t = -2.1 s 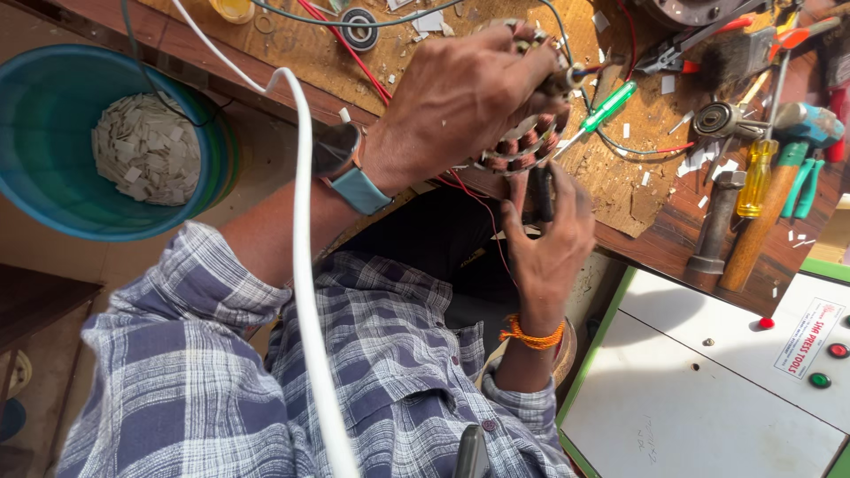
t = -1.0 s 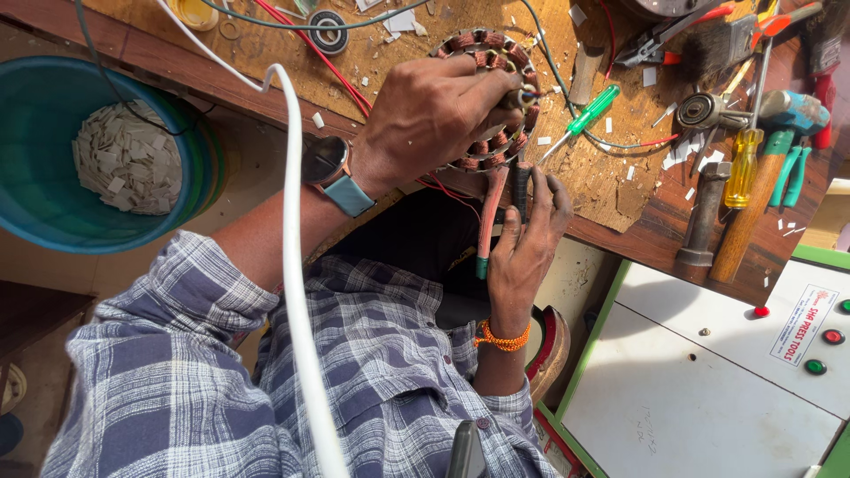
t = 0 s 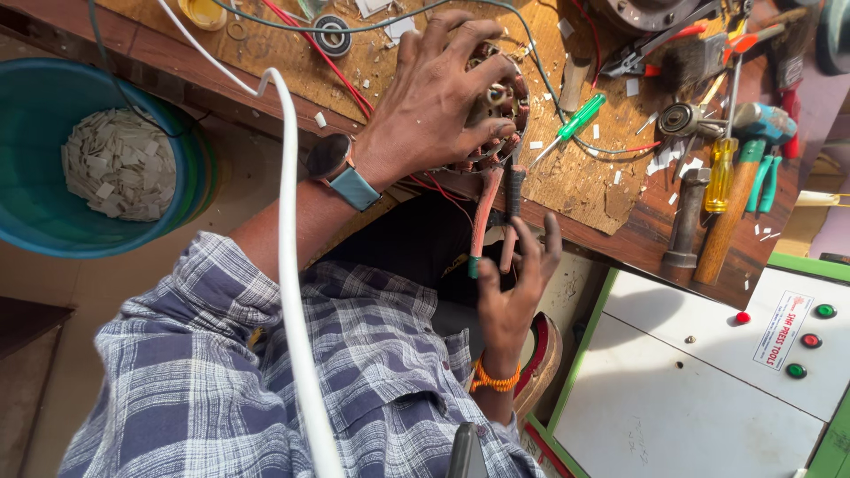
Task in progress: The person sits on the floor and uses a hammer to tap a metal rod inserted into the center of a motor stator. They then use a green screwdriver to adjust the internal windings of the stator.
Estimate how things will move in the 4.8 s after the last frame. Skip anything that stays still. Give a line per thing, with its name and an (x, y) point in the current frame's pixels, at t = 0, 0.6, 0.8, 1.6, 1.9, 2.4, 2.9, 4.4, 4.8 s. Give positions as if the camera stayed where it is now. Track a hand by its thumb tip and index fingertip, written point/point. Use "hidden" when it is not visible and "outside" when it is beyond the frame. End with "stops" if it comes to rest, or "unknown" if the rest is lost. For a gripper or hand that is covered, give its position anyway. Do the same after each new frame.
copper-wound motor stator with shaft: (485, 109) (472, 118) (471, 117) (478, 121) (475, 125) (581, 219) (505, 203) (462, 240) (425, 249)
left hand: (502, 130)/(503, 77) (510, 134)/(509, 50) (488, 137)/(521, 47) (505, 131)/(484, 113) (504, 137)/(487, 122) (550, 267)/(576, 269) (485, 232)/(496, 168) (380, 131)/(456, 176) (403, 169)/(473, 203)
right hand: (477, 250)/(516, 215) (485, 232)/(530, 198) (512, 224)/(551, 195) (515, 294)/(511, 283) (510, 283)/(511, 269) (529, 250)/(589, 231) (563, 256)/(528, 177) (522, 261)/(483, 213) (487, 255)/(460, 219)

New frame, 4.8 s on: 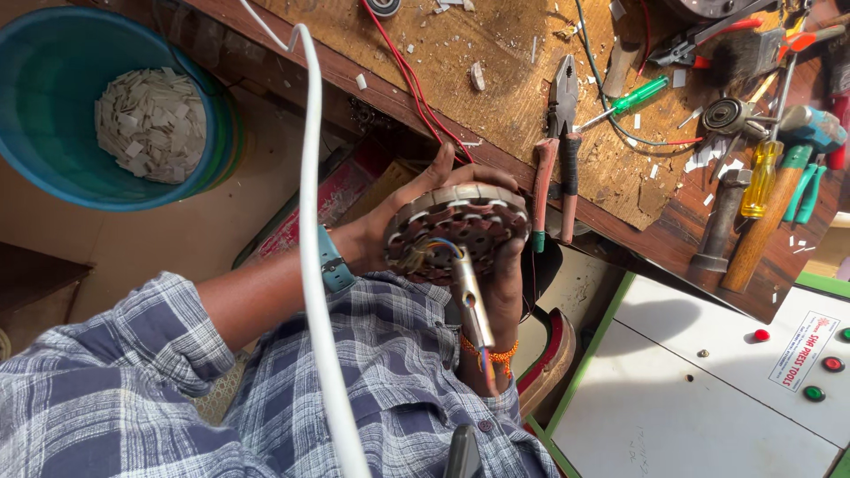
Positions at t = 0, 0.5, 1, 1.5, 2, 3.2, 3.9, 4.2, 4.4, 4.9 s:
copper-wound motor stator with shaft: (457, 234) (501, 228) (505, 214) (498, 200) (518, 195) (495, 194) (509, 198) stops
heavy steel hex-head bolt tool: (721, 220) (721, 220) (722, 215) (736, 277) (673, 246) (849, 116) (734, 241) (672, 213) (761, 312) (663, 253)
left hand: (445, 146)/(514, 189) (450, 161)/(529, 190) (473, 189)/(515, 179) (463, 168)/(525, 153) (478, 169)/(529, 158) (469, 184)/(515, 143) (492, 230)/(549, 154) (498, 234)/(545, 161) (483, 221)/(543, 162) (492, 231)/(553, 155)
right hand: (523, 246)/(495, 205) (539, 244)/(564, 207) (706, 221)/(736, 218) (742, 296)/(755, 264) (699, 260)/(692, 221) (821, 95)/outside (676, 208)/(744, 180) (646, 210)/(713, 183) (714, 249)/(778, 239) (630, 234)/(684, 219)

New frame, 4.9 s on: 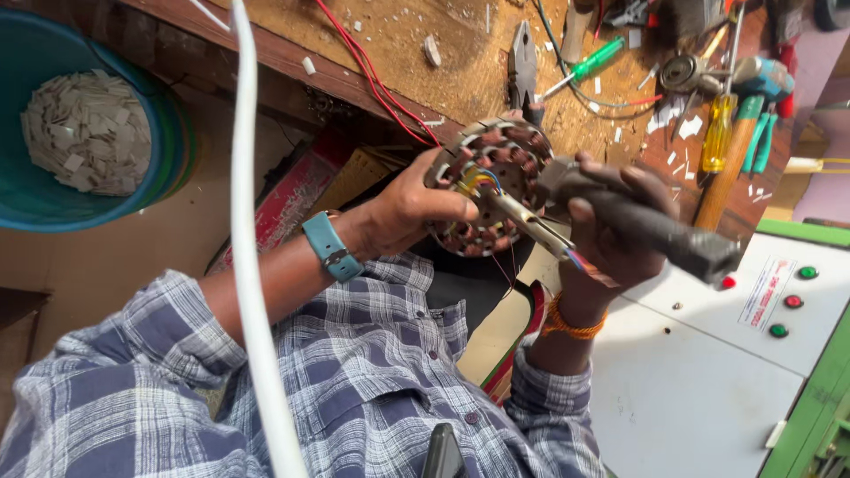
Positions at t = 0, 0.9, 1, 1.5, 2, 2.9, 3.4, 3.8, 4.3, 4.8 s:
copper-wound motor stator with shaft: (489, 185) (518, 174) (523, 168) (546, 159) (573, 157) (572, 176) (558, 176) (555, 182) (522, 164) (534, 214)
heavy steel hex-head bolt tool: (640, 223) (694, 332) (662, 276) (682, 358) (600, 312) (574, 347) (544, 342) (664, 405) (631, 154) (591, 160)
left hand: (470, 215)/(525, 133) (491, 204)/(547, 126) (497, 202)/(549, 125) (519, 194)/(561, 112) (551, 204)/(573, 136) (559, 214)/(575, 129) (512, 145)/(555, 109) (500, 134)/(562, 119) (460, 108)/(524, 106) (514, 131)/(537, 119)
right hand: (607, 206)/(658, 187) (610, 285)/(673, 271) (598, 263)/(654, 252) (611, 308)/(680, 299) (569, 289)/(624, 280) (552, 301)/(608, 297) (550, 281)/(601, 270) (646, 339)/(710, 331) (642, 165)/(647, 135) (587, 189)/(581, 155)

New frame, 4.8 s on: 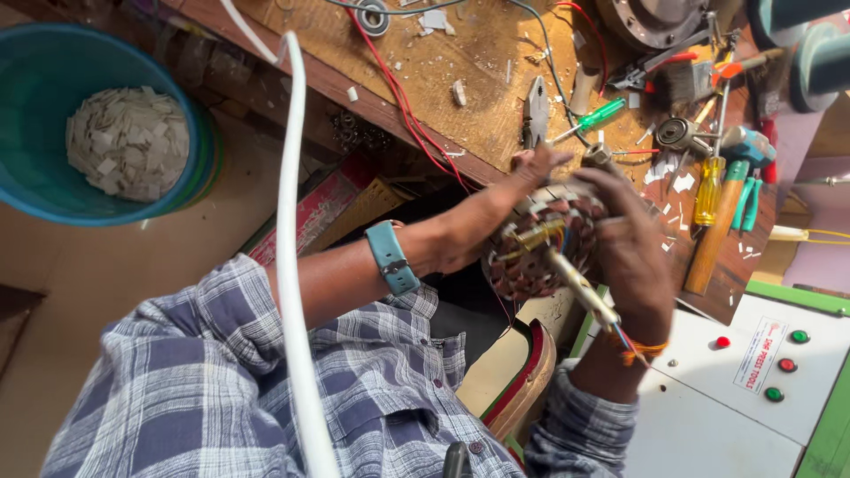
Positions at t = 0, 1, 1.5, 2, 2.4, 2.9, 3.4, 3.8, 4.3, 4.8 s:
copper-wound motor stator with shaft: (545, 239) (516, 205) (487, 177) (486, 198) (476, 216) (474, 230) (486, 240) (474, 242) (491, 233) (495, 229)
heavy steel hex-head bolt tool: (603, 162) (603, 162) (614, 185) (658, 265) (621, 269) (586, 233) (610, 277) (580, 247) (658, 308) (601, 254)
left hand: (536, 160)/(549, 155) (517, 223)/(528, 158) (491, 179)/(479, 138) (493, 196)/(499, 139) (499, 205)/(499, 172) (507, 217)/(508, 187) (508, 234)/(505, 204) (509, 235)/(504, 207) (510, 227)/(513, 195) (513, 219)/(515, 185)
right hand: (594, 219)/(588, 189) (570, 264)/(564, 200) (617, 194)/(628, 197) (609, 266)/(642, 232) (572, 251)/(650, 240) (547, 233)/(612, 230) (554, 241)/(626, 233) (542, 251)/(609, 242) (618, 284)/(709, 286) (568, 245)/(627, 250)

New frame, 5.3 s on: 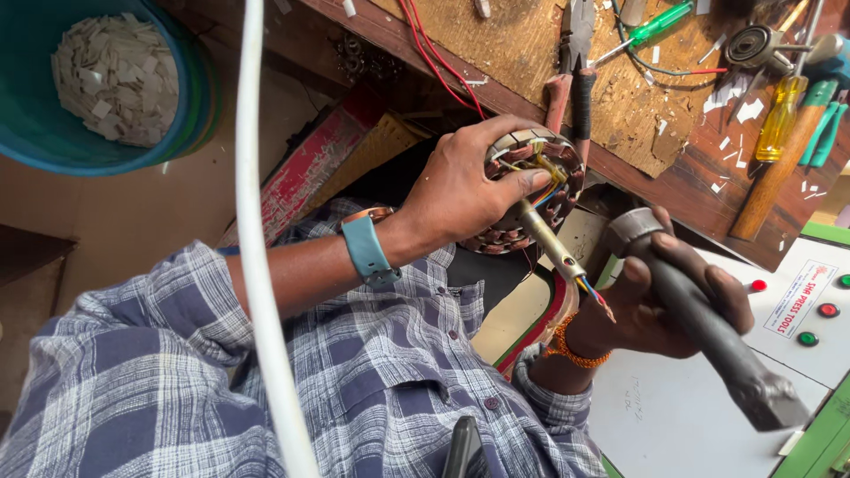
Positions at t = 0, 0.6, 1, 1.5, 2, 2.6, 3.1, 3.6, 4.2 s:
copper-wound motor stator with shaft: (523, 190) (548, 176) (549, 182) (549, 171) (557, 159) (542, 162) (538, 155) (529, 155) (538, 156)
heavy steel hex-head bolt tool: (704, 319) (756, 339) (697, 357) (778, 338) (752, 297) (736, 344) (682, 230) (756, 363) (677, 272)
left hand: (544, 181)/(543, 136) (550, 188)/(558, 127) (551, 183)/(553, 125) (553, 171)/(558, 106) (556, 158)/(564, 91) (552, 155)/(554, 95) (545, 158)/(538, 106) (537, 136)/(534, 92) (540, 137)/(533, 92)
right hand: (624, 245)/(689, 252) (688, 293)/(766, 297) (653, 288)/(724, 312) (724, 301)/(794, 305) (701, 260)/(766, 258) (674, 275)/(745, 278) (624, 202)/(700, 199) (690, 309)/(772, 320) (629, 224)/(694, 230)

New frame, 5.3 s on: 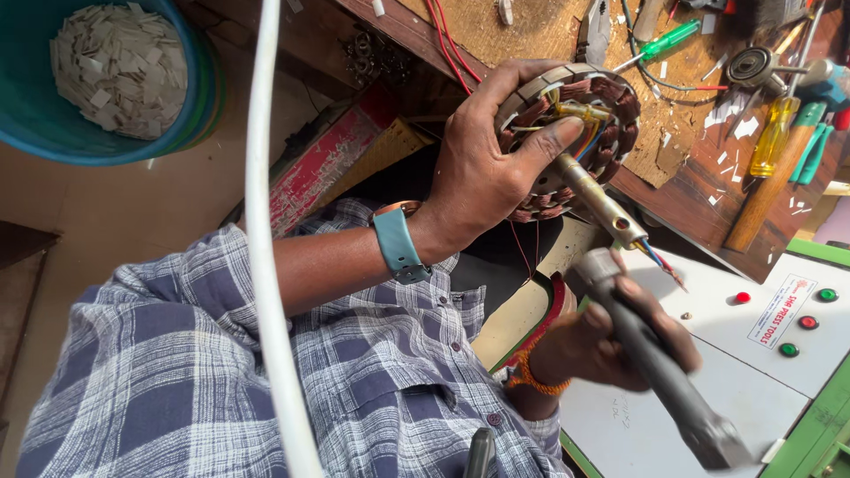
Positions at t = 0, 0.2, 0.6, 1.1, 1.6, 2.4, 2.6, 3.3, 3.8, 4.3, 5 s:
copper-wound motor stator with shaft: (566, 139) (569, 146) (571, 153) (543, 174) (558, 179) (621, 156) (619, 135) (596, 141) (590, 179) (603, 189) (609, 208)
heavy steel hex-head bolt tool: (660, 361) (649, 343) (663, 335) (712, 141) (692, 167) (692, 167) (686, 174) (827, 299) (762, 337) (739, 365) (768, 407)
left hand: (575, 129)/(564, 80) (580, 139)/(567, 86) (578, 142)/(571, 85) (531, 108)/(570, 117) (532, 95)/(585, 124) (624, 158)/(659, 71) (611, 146)/(631, 68) (592, 153)/(566, 82) (582, 207)/(629, 117) (591, 212)/(631, 134) (597, 223)/(635, 155)
right hand: (598, 295)/(652, 298) (590, 290)/(643, 298) (627, 268)/(672, 284) (697, 176)/(721, 151) (581, 226)/(599, 202) (675, 226)/(676, 178) (675, 185)/(708, 168) (798, 308)/(822, 270) (693, 309)/(759, 286) (679, 274)/(750, 280) (737, 329)/(792, 346)

